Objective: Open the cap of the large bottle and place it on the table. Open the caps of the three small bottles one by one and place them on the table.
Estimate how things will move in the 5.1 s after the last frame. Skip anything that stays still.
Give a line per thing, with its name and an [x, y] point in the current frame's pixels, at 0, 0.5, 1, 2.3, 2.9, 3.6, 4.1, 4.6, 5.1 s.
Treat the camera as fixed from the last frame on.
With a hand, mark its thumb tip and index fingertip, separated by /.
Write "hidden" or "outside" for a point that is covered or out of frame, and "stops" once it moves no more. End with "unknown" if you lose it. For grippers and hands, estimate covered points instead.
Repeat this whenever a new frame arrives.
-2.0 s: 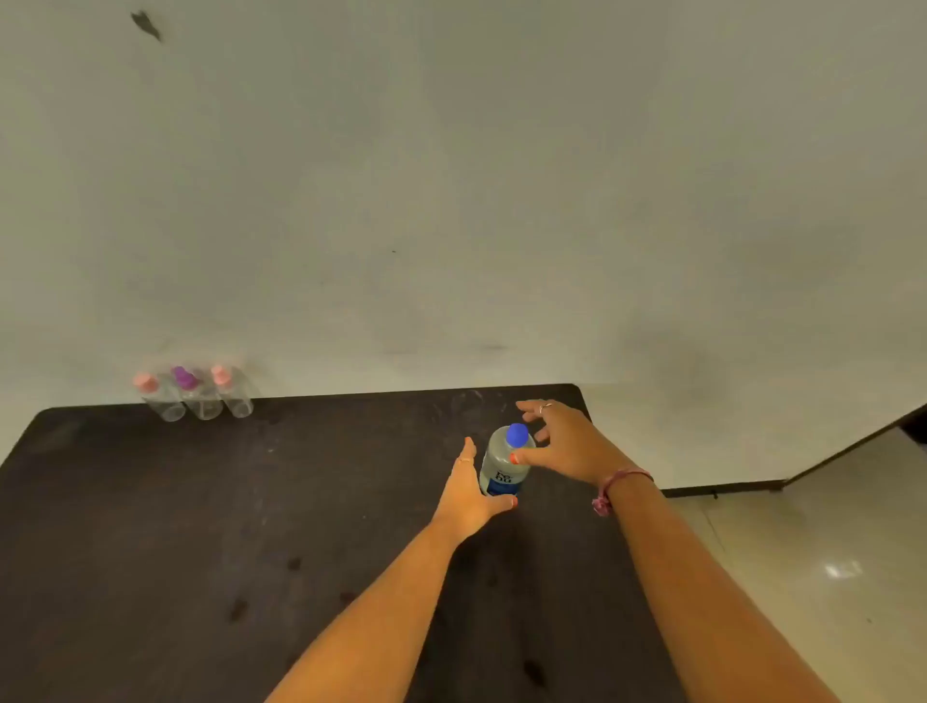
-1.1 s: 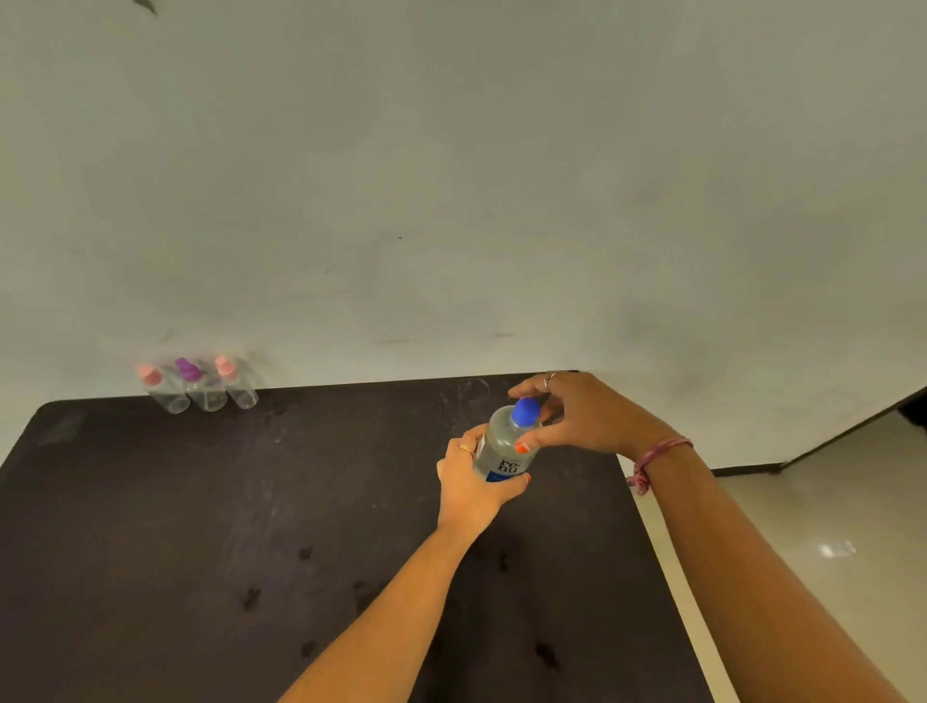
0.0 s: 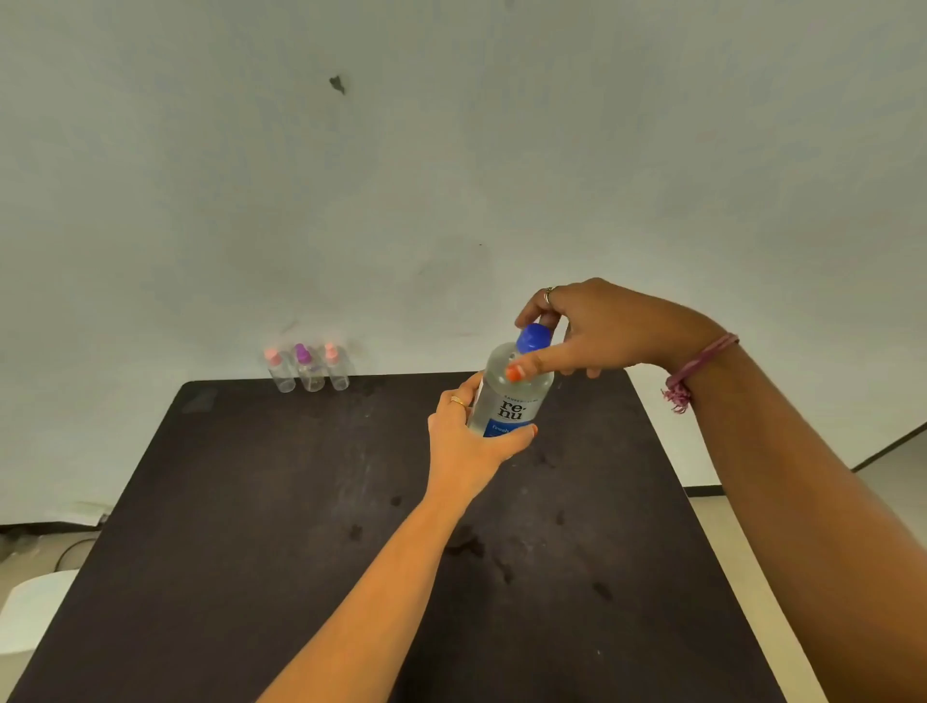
large clear bottle with blue label: [510, 394] [491, 403] [482, 416] [551, 508] [550, 521] [537, 524] stops
blue bottle cap: [533, 339] [511, 346] [505, 354] [587, 554] [582, 563] stops
left hand: [532, 426]/[485, 375] [516, 435]/[467, 383] [504, 447]/[458, 396] [565, 546]/[533, 490] [564, 558]/[534, 504] [470, 540]/[457, 479] [322, 481]/[316, 446] [253, 453]/[249, 425] [243, 453]/[240, 426]
right hand: [510, 368]/[513, 328] [496, 362]/[490, 336] [490, 372]/[481, 350] [585, 571]/[588, 541] [578, 581]/[583, 547] [585, 475]/[571, 455] [423, 427]/[412, 413] [337, 371]/[335, 358] [330, 358]/[322, 339]

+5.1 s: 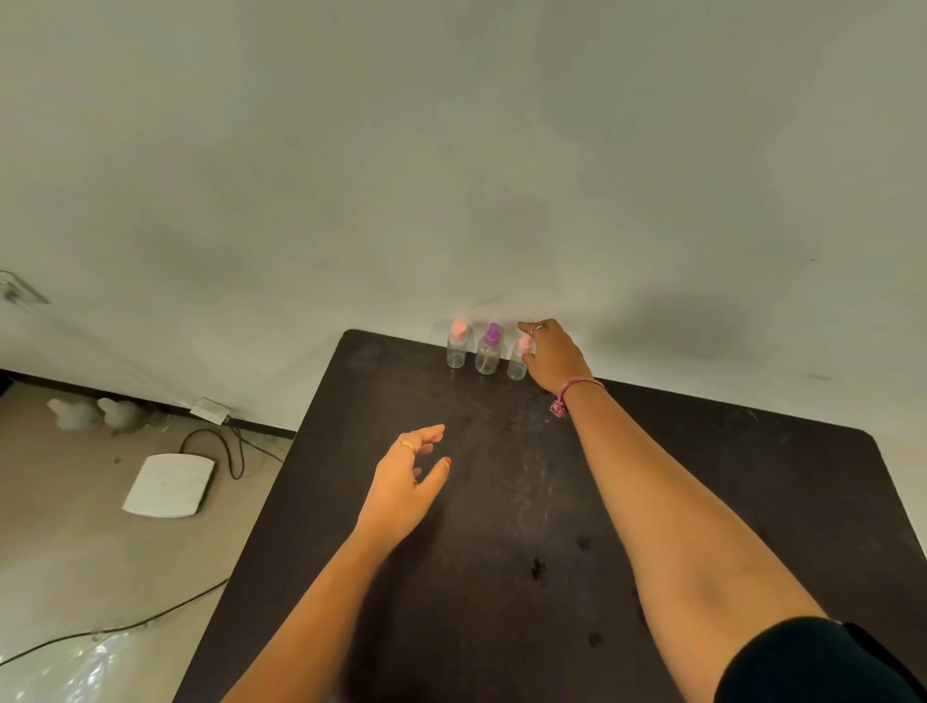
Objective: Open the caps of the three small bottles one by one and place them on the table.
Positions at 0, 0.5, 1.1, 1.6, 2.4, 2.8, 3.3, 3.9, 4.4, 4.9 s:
small slim clear bottle: [517, 364] [519, 375] [533, 442] [595, 477] [639, 507] [647, 514] [658, 515] [611, 524] [605, 561] [599, 579]
pink spray cap with tube: [524, 342] [536, 362] [575, 403] [684, 427] [760, 486] [777, 493] [792, 500] [923, 489] [702, 594] [641, 620]
left hand: [445, 460]/[442, 424] [459, 480]/[456, 442] [564, 486]/[516, 409] [627, 520]/[584, 449] [685, 566]/[636, 485] [687, 568]/[642, 491] [684, 570]/[640, 492] [629, 561]/[602, 506] [621, 597]/[603, 554] [606, 605]/[596, 568]
right hand: [531, 350]/[521, 322] [540, 361]/[535, 349] [582, 406]/[567, 385] [652, 454]/[652, 446] [725, 524]/[719, 479] [726, 542]/[715, 466] [760, 539]/[735, 492] [872, 521]/[857, 467] [697, 593]/[699, 583] [640, 618]/[644, 615]

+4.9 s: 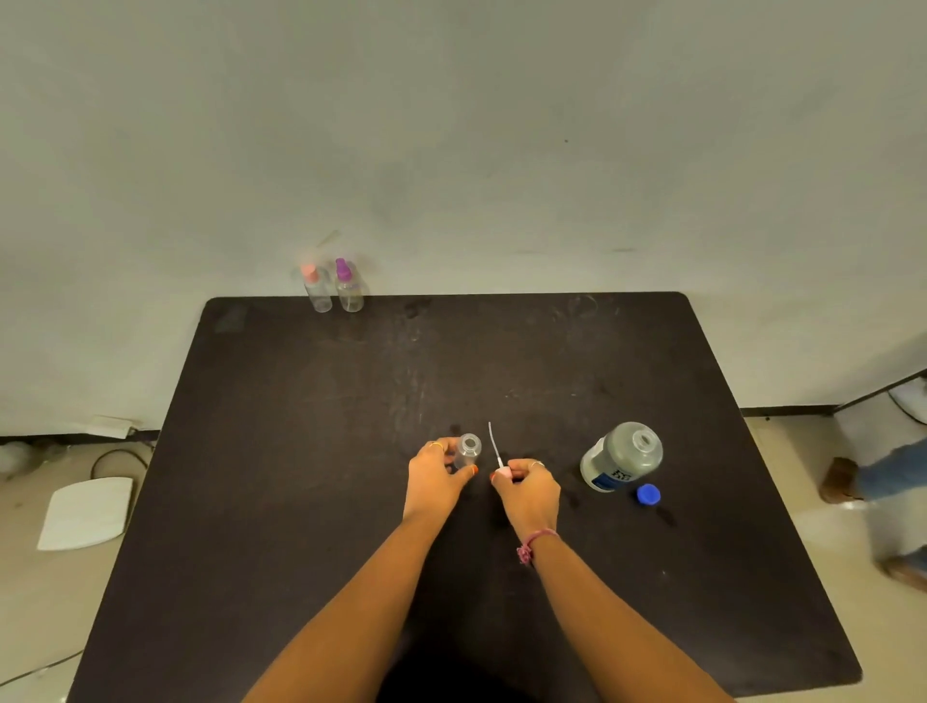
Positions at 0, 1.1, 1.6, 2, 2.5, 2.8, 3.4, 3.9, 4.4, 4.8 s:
small clear bottle with purple sticker: [349, 296] [349, 296] [349, 296] [344, 294] [351, 298] [347, 302] [294, 339] [311, 358] [313, 370] [316, 374]
purple spray cap with tube: [343, 270] [343, 270] [343, 270] [341, 267] [358, 276] [352, 269] [303, 277] [309, 309] [305, 322] [316, 316]
left hand: [472, 467]/[462, 443] [360, 416]/[351, 383] [292, 371]/[281, 344] [277, 374]/[266, 346] [285, 372]/[273, 346] [308, 356]/[289, 328] [309, 358]/[276, 319] [316, 390]/[285, 342] [321, 404]/[285, 354] [324, 413]/[287, 362]
right hand: [502, 471]/[505, 468] [460, 355]/[460, 341] [366, 290]/[357, 276] [340, 264]/[334, 249] [354, 275]/[353, 269] [348, 270]/[348, 261] [274, 292]/[300, 282] [297, 332]/[287, 317] [271, 351]/[261, 294] [267, 341]/[308, 322]

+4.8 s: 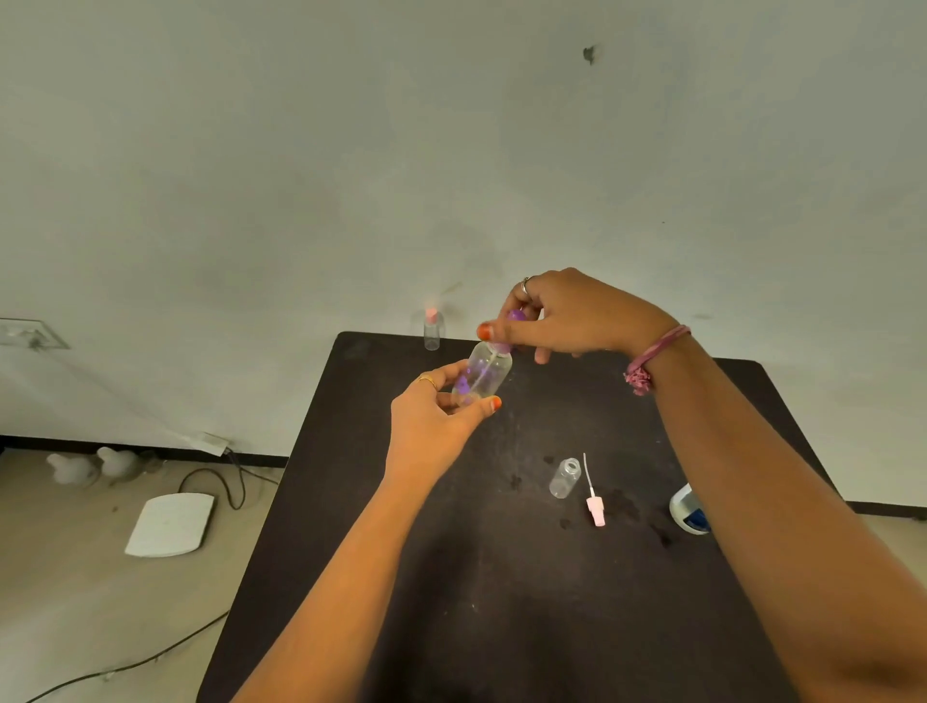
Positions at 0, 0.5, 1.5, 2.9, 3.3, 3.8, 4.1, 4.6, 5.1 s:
small clear bottle with purple sticker: [482, 373] [488, 378] [482, 394] [490, 472] stops
purple spray cap with tube: [514, 319] [516, 331] [568, 302] [523, 494] [522, 495] [507, 501] stops
left hand: [497, 398]/[463, 360] [501, 404]/[470, 365] [489, 421]/[464, 385] [497, 493]/[484, 466] [497, 492]/[487, 465] [472, 508]/[462, 467] [441, 477]/[431, 443] [411, 390]/[400, 372] [394, 370]/[383, 353]
right hand: [486, 330]/[499, 325] [499, 351]/[486, 314] [551, 319]/[542, 310] [516, 490]/[525, 489] [515, 493]/[526, 491] [511, 504]/[535, 492] [524, 480]/[535, 458] [486, 374]/[483, 360] [449, 322]/[436, 309]

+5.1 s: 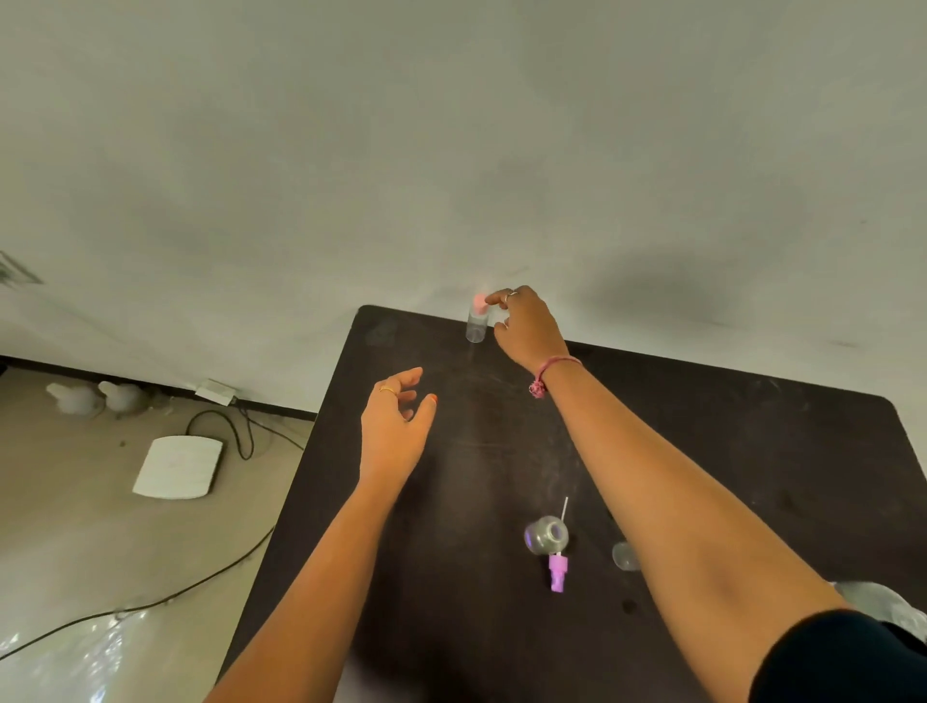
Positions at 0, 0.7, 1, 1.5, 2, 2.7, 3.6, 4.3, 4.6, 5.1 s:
small slim clear bottle: [475, 328] [476, 339] [479, 351] [476, 409] [495, 445] [500, 468] [504, 476] [500, 473] [474, 482] [463, 520]
pink screw cap: [479, 303] [486, 319] [498, 320] [512, 359] [531, 410] [549, 455] [550, 452] [598, 449] [584, 460] [496, 572]
left hand: [431, 394]/[417, 367] [431, 402]/[418, 376] [459, 398]/[426, 364] [494, 434]/[459, 388] [511, 488]/[468, 434] [512, 515]/[474, 456] [512, 519]/[475, 462] [505, 519]/[469, 461] [480, 515]/[451, 471] [472, 544]/[454, 504]
right hand: [505, 324]/[489, 302] [486, 322]/[482, 308] [491, 322]/[495, 306] [496, 369]/[505, 354] [509, 425]/[520, 413] [516, 499]/[501, 390] [509, 487]/[503, 388] [594, 478]/[562, 419] [563, 481]/[569, 425] [492, 569]/[494, 555]

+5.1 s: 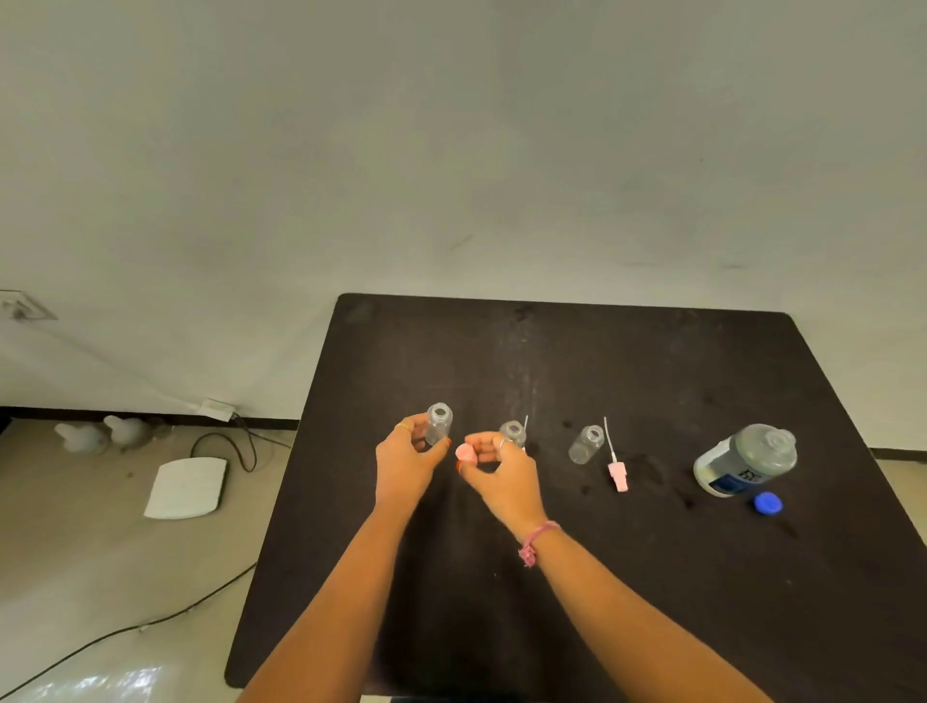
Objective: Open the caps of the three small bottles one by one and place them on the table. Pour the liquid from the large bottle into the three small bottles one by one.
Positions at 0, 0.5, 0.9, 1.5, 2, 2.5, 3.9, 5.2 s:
large clear bottle with blue label: [744, 461] [744, 461] [744, 461] [744, 461] [744, 461] [753, 459] outside outside
small slim clear bottle: [587, 444] [587, 444] [587, 444] [587, 444] [587, 444] [585, 445] [884, 277] outside
small slim clear bottle: [437, 423] [444, 443] stops
pink screw cap: [466, 454] [462, 477] stops
left hand: [447, 440]/[430, 416] [450, 460]/[438, 440] [431, 474]/[426, 434] [498, 428]/[498, 404] [599, 457]/[561, 420] [597, 458]/[575, 429] [905, 288]/[866, 244] outside
right hand: [462, 452]/[464, 444] [458, 484]/[460, 466] [472, 499]/[476, 468] [600, 520]/[614, 497] [721, 491]/[756, 478] [720, 470]/[761, 438] [916, 305]/outside outside

